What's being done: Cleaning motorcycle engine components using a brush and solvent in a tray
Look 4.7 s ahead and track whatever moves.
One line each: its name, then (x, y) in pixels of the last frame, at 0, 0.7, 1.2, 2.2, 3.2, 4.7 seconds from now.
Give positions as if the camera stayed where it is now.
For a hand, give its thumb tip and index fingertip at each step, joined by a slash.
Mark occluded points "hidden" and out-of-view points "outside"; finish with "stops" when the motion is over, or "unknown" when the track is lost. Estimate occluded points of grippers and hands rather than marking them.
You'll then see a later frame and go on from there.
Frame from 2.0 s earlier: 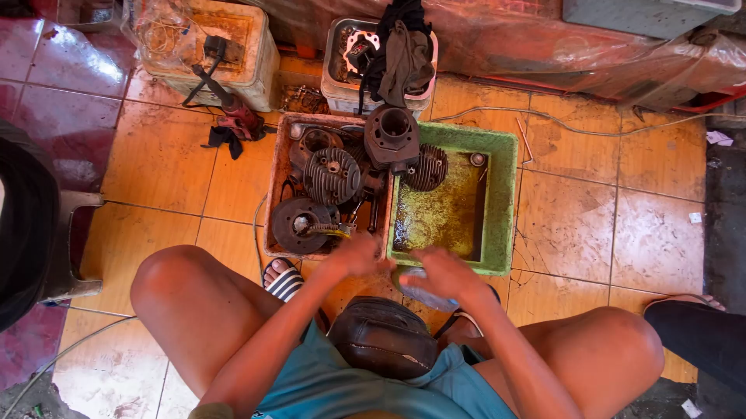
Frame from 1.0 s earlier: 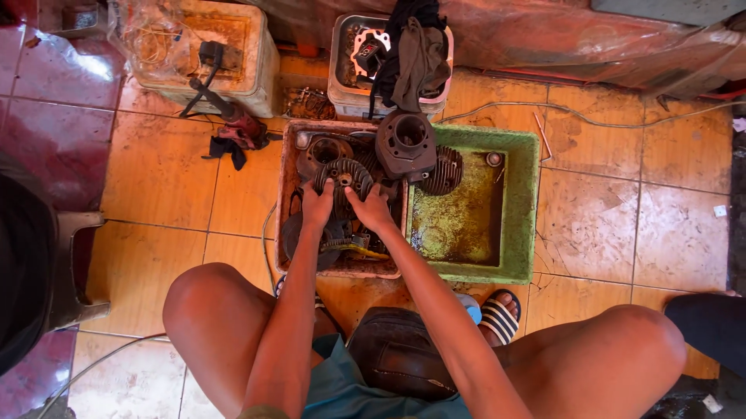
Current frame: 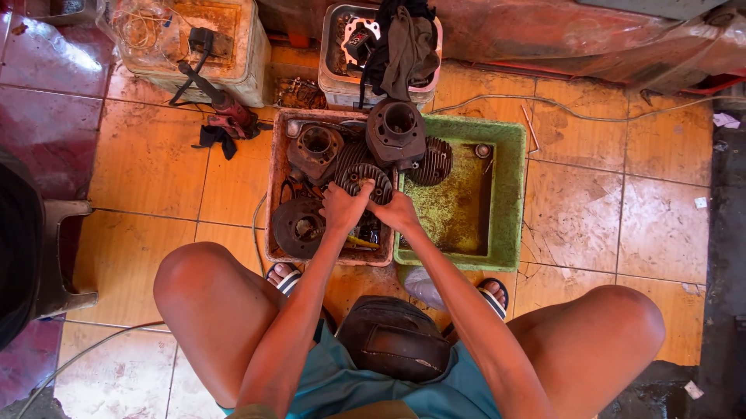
round finned cylinder head: (365, 187) (418, 216) (439, 222) (427, 225) stops
clear plastic bottle with blue cap: (420, 285) (420, 285) (420, 285) (420, 285) (420, 285) (506, 229)
left hand: (372, 178)/(332, 183) (432, 213)/(388, 207) (444, 207)/(413, 206) (431, 207)/(407, 215) (453, 274)/(450, 240) (483, 215)/(474, 197)
right hand: (361, 205)/(380, 206) (416, 226)/(431, 237) (429, 229)/(452, 244) (422, 227)/(449, 226) (434, 239)/(440, 226) (480, 228)/(500, 213)

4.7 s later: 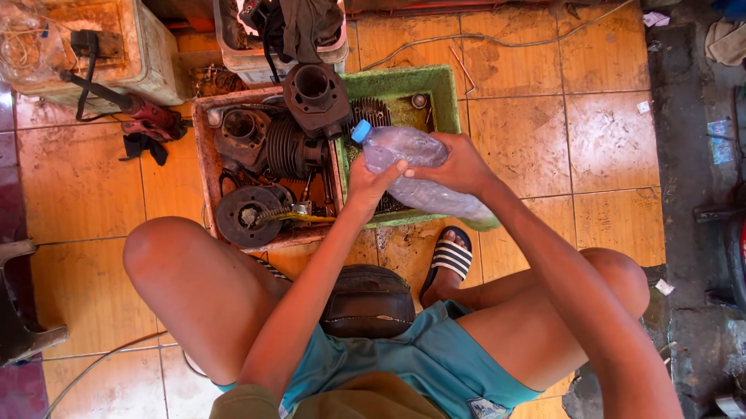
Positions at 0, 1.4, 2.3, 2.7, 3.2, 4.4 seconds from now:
clear plastic bottle with blue cap: (422, 172) (462, 206) (456, 204) (465, 205) (464, 205) (468, 200)
left hand: (405, 164)/(395, 148) (383, 204)/(396, 213) (369, 213)/(366, 205) stops
right hand: (401, 177)/(418, 158) (414, 207)/(423, 191) (410, 211)/(415, 196) (417, 214)/(424, 199) (414, 218)/(425, 205) (420, 210)/(428, 199)

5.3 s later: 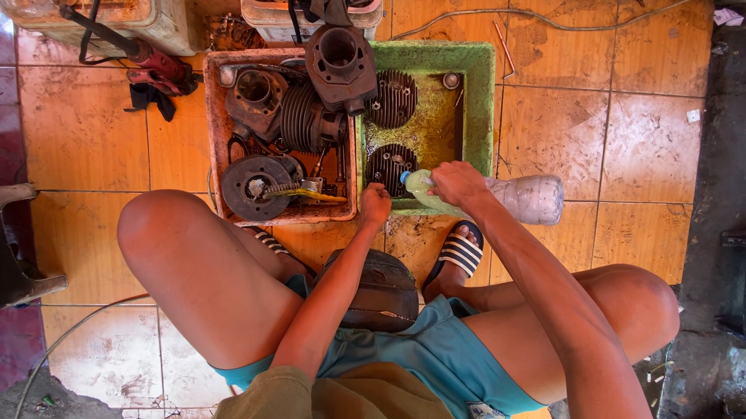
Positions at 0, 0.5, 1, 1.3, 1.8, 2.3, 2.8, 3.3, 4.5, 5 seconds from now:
clear plastic bottle with blue cap: (486, 194) (494, 193) (483, 196) (475, 170) (430, 110) (446, 119) (537, 96) (585, 110) (557, 147) (557, 147)
left hand: (384, 193)/(382, 186) (383, 193)/(382, 187) (384, 191)/(381, 186) (383, 173)/(386, 170) (410, 116)/(404, 87) (429, 132)/(415, 101) (511, 103)/(513, 59) (565, 110)/(572, 81) (518, 118)/(516, 108) (363, 145)/(363, 142)
right hand: (432, 194)/(443, 191) (438, 195)/(450, 192) (429, 197)/(443, 193) (432, 169)/(432, 152) (426, 124)/(437, 105) (426, 135)/(463, 93) (511, 107)/(540, 89) (559, 118)/(593, 110) (527, 142)/(623, 137) (477, 138)/(517, 104)

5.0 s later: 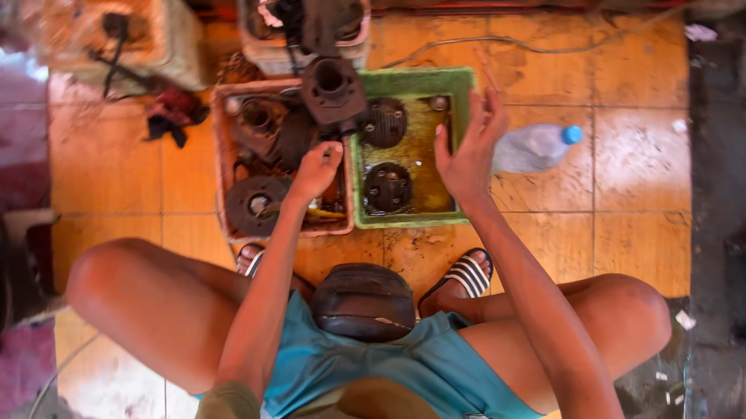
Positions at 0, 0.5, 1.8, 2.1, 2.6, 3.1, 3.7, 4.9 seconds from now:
yellow-handled wire brush: (323, 213) (299, 204) (412, 179) (400, 177) (401, 169) (404, 179) stops
left hand: (340, 149)/(342, 147) (276, 186)/(270, 190) (373, 197)/(375, 188) (382, 205)/(383, 200) (393, 210)/(391, 188) (398, 206)/(389, 189) (396, 209)/(388, 191) (393, 200)/(388, 184)
right hand: (444, 127)/(473, 88) (315, 229)/(310, 203) (406, 199)/(418, 199) (402, 194)/(414, 191) (403, 182)/(401, 179) (405, 192)/(404, 192) (400, 196)/(403, 195) (403, 195)/(405, 189)

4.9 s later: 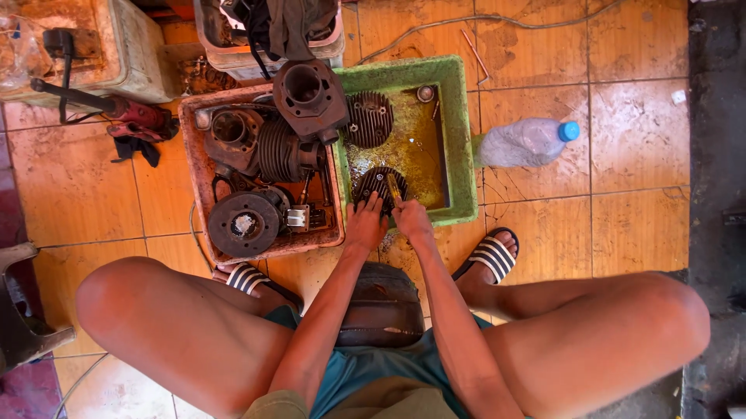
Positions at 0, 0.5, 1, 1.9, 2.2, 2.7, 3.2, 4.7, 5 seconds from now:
yellow-handled wire brush: (395, 193) (396, 195) (395, 192) (400, 192) (406, 190) (403, 193) (417, 176) (411, 167) (416, 167)
left hand: (386, 215)/(381, 199) (383, 217)/(381, 198) (383, 218)/(383, 199) (380, 215)/(384, 199) (392, 206)/(388, 187) (387, 211)/(386, 191) (381, 196)/(375, 182) (378, 188)/(373, 177) (377, 190)/(373, 175)
right hand: (396, 210)/(398, 203) (394, 211)/(398, 207) (395, 205)/(397, 201) (398, 209)/(399, 205) (402, 203)/(401, 198) (399, 205)/(400, 201) (404, 187)/(420, 186) (396, 194)/(407, 186) (397, 190)/(411, 184)

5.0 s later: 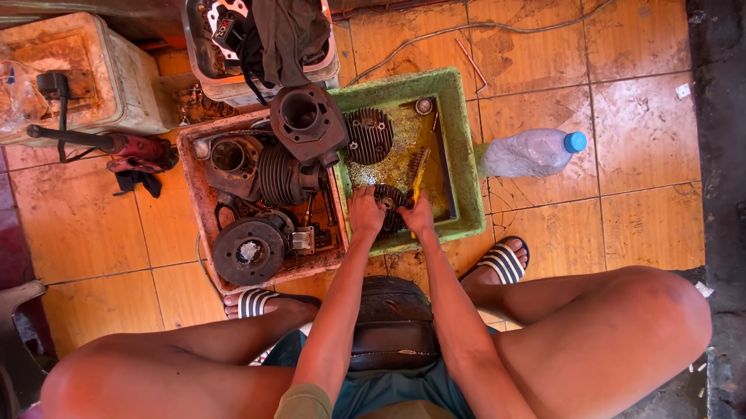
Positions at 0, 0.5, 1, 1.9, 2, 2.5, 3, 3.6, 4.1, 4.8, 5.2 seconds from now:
round finned cylinder head: (386, 209) (389, 205) (355, 207) (350, 222) (348, 222) (345, 226) (343, 224) (337, 228) (323, 231) (340, 225) (339, 231)
yellow-handled wire brush: (417, 182) (427, 177) (402, 180) (382, 201) (384, 201) (381, 211) (368, 236) (368, 235) (349, 232) (379, 215) (374, 220)
left hand: (379, 206)/(374, 191) (371, 186)/(368, 170) (328, 208)/(312, 198) (341, 218)/(328, 198) (341, 217)/(329, 197) (337, 219)/(342, 201) (350, 221)/(330, 197) (344, 225)/(325, 203) (314, 230)/(315, 221) (352, 226)/(316, 211) (345, 225)/(319, 208)
right hand: (399, 205)/(413, 198) (400, 205)/(418, 199) (378, 212)/(392, 197) (369, 215)/(383, 212) (367, 212)/(381, 212) (377, 229)/(389, 221) (372, 252)/(369, 241) (372, 249)/(372, 232) (334, 248)/(356, 224) (358, 225)/(385, 215) (353, 225)/(379, 219)

